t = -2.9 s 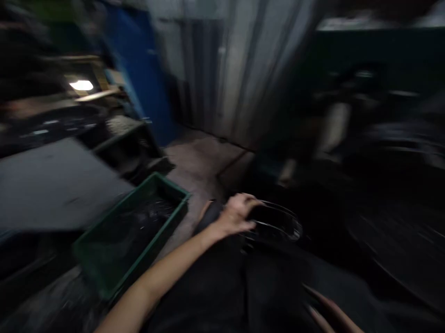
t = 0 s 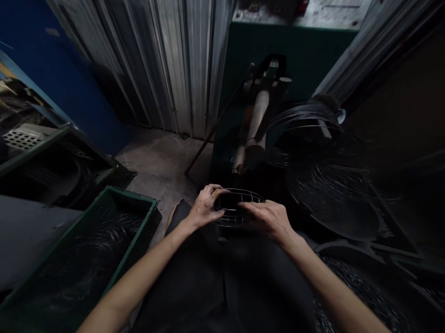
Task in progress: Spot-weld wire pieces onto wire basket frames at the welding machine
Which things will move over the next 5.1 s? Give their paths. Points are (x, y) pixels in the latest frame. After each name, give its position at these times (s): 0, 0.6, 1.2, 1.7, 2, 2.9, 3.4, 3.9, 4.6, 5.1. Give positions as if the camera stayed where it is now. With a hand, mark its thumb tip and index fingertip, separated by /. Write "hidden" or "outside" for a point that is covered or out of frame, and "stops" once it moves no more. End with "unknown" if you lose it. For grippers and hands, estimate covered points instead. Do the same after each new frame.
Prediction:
round wire basket frame: (238, 207) (240, 201) (244, 195) (242, 186) (240, 185) (237, 207) (234, 205) (235, 200) (239, 204) (243, 197)
left hand: (221, 209)/(228, 192) (225, 203)/(230, 185) (226, 196)/(231, 179) (225, 188)/(230, 172) (223, 187)/(228, 170) (217, 211)/(208, 187) (218, 212)/(216, 193) (220, 203)/(223, 186) (226, 206)/(234, 190) (228, 197)/(233, 181)
right hand: (248, 210)/(239, 206) (248, 202)/(238, 197) (250, 197)/(240, 192) (248, 188)/(238, 184) (244, 187)/(235, 184) unknown

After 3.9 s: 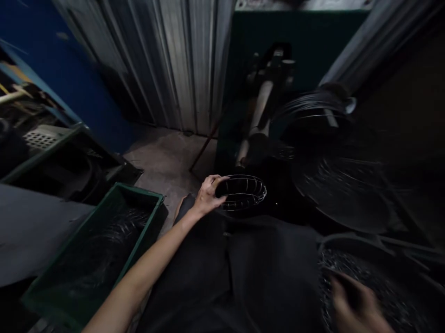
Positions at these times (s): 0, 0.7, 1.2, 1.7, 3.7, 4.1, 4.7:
round wire basket frame: (241, 192) (244, 196) (248, 189) (248, 186) (241, 180) (240, 195) (251, 203)
left hand: (225, 195)/(228, 178) (231, 198)/(239, 182) (233, 189)/(238, 173) (232, 187)/(238, 170) (224, 181)/(215, 158) (225, 193)/(228, 176) (235, 202)/(245, 188)
right hand: (314, 276)/(310, 269) (251, 199)/(242, 190) (253, 191)/(243, 186) (253, 187)/(242, 182) unknown

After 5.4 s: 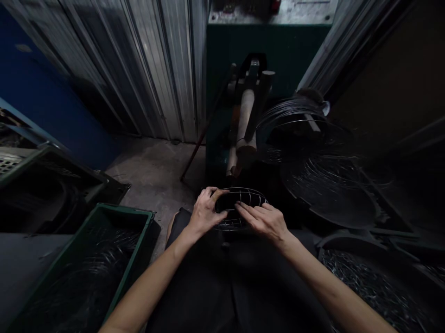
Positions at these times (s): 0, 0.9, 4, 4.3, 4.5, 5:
round wire basket frame: (240, 208) (238, 198) hidden (233, 207) (238, 208) (243, 212)
short wire piece: hidden hidden hidden hidden (286, 270) (241, 207)
left hand: (224, 210)/(228, 192) (222, 199)/(226, 182) unknown
right hand: (247, 209)/(236, 206) (241, 200)/(230, 195) (349, 320)/(351, 314) (363, 296)/(364, 289) (305, 278)/(300, 273) (249, 216)/(241, 206)

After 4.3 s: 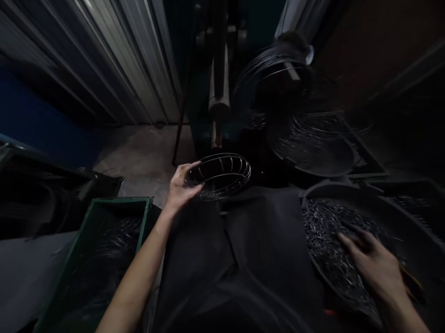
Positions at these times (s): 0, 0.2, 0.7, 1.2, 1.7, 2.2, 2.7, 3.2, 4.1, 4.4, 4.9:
round wire basket frame: (218, 176) (223, 175) (228, 178) (221, 169) (221, 164) (218, 159) (227, 175) (205, 207) (207, 213) (210, 196) (228, 143)
short wire piece: hidden (273, 220) (226, 174) (218, 163) (216, 159) (214, 154) hidden hidden hidden hidden hidden
left hand: (204, 182)/(199, 163) (209, 182)/(208, 163) (210, 183)/(219, 164) (207, 174)/(210, 153) (207, 171)/(210, 151) (205, 165)/(209, 145) (201, 178)/(209, 165) (173, 231)/(176, 233) (190, 192)/(200, 188) (187, 172)/(194, 174) (186, 140)/(190, 136)
right hand: (335, 226)/(337, 220) (288, 222)/(285, 220) (234, 181)/(226, 173) (230, 167)/(216, 168) (227, 165)/(212, 164) (226, 158)/(213, 159) (270, 156)/(268, 149) (215, 166)/(214, 166) (229, 160)/(229, 162) (225, 154)/(229, 156) (219, 148)/(230, 149)

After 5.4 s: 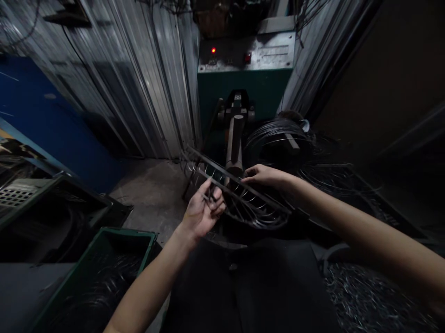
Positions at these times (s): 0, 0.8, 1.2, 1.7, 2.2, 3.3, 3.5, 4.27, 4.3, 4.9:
round wire basket frame: (236, 190) (216, 220) (212, 219) (209, 217) (215, 223) (211, 218) (210, 211) (207, 207) (207, 206) (202, 206)
left hand: (210, 182)/(214, 189) (203, 199)/(210, 202) (202, 198)/(208, 201) (203, 196)/(209, 196) (204, 201)/(210, 198) (200, 198)/(204, 193) (198, 195)/(203, 191) (199, 191)/(204, 194) (199, 191)/(204, 193) (195, 191)/(199, 196)

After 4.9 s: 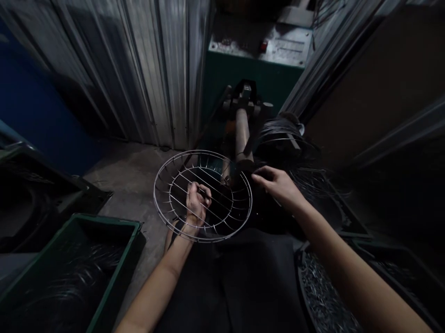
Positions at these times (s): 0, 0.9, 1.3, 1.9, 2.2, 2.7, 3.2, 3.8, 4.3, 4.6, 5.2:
round wire basket frame: (202, 196) (206, 193) (204, 190) (207, 189) (205, 187) (205, 188) (205, 186) stops
left hand: (197, 180)/(200, 185) (201, 178)/(202, 185) (201, 176)/(201, 182) (198, 177)/(201, 184) (197, 175)/(200, 182) (198, 178)/(200, 186) (196, 178)/(200, 185) (196, 177)/(205, 181) (196, 177)/(206, 179) (195, 178)/(204, 180) (203, 174)/(215, 179)
right hand: (251, 173)/(250, 173) (248, 178)/(249, 179) (245, 172)/(246, 173) (243, 171)/(246, 171) (243, 170)/(244, 169) (249, 174)/(247, 173) (247, 176)/(248, 176) (244, 171)/(246, 167) (244, 171)/(246, 167) (242, 173)/(245, 167) (252, 191)/(254, 195)

